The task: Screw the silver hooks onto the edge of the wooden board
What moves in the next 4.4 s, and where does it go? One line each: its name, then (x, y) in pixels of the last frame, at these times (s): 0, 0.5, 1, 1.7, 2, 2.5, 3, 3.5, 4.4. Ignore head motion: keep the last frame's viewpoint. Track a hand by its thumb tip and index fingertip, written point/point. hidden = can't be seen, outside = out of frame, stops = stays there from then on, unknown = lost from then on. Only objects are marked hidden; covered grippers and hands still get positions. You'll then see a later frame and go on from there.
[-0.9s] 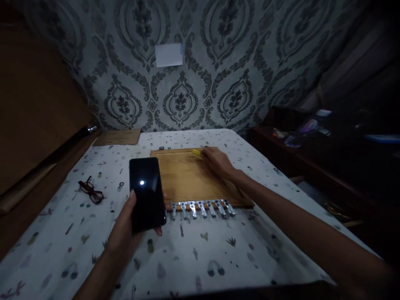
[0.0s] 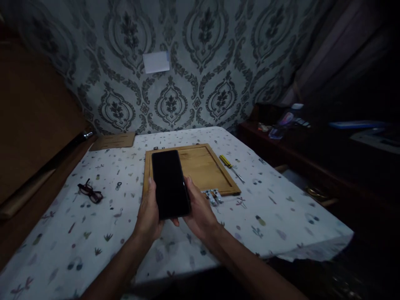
black smartphone: (171, 184) (189, 180) (198, 176) (199, 179) (201, 181) (198, 184) stops
left hand: (153, 177)/(172, 181) (173, 185)/(176, 197) (147, 179)/(145, 183) (149, 181)/(147, 180) (177, 192)/(184, 188) (184, 183)/(188, 172) (187, 206)/(196, 204) (189, 206)/(196, 203) (189, 203)/(199, 195)
right hand: (182, 176)/(170, 183) (196, 172)/(185, 178) (206, 169)/(188, 166) (208, 170)/(188, 168) (210, 171)/(192, 168) (206, 175)/(196, 172) (206, 175)/(194, 171) stops

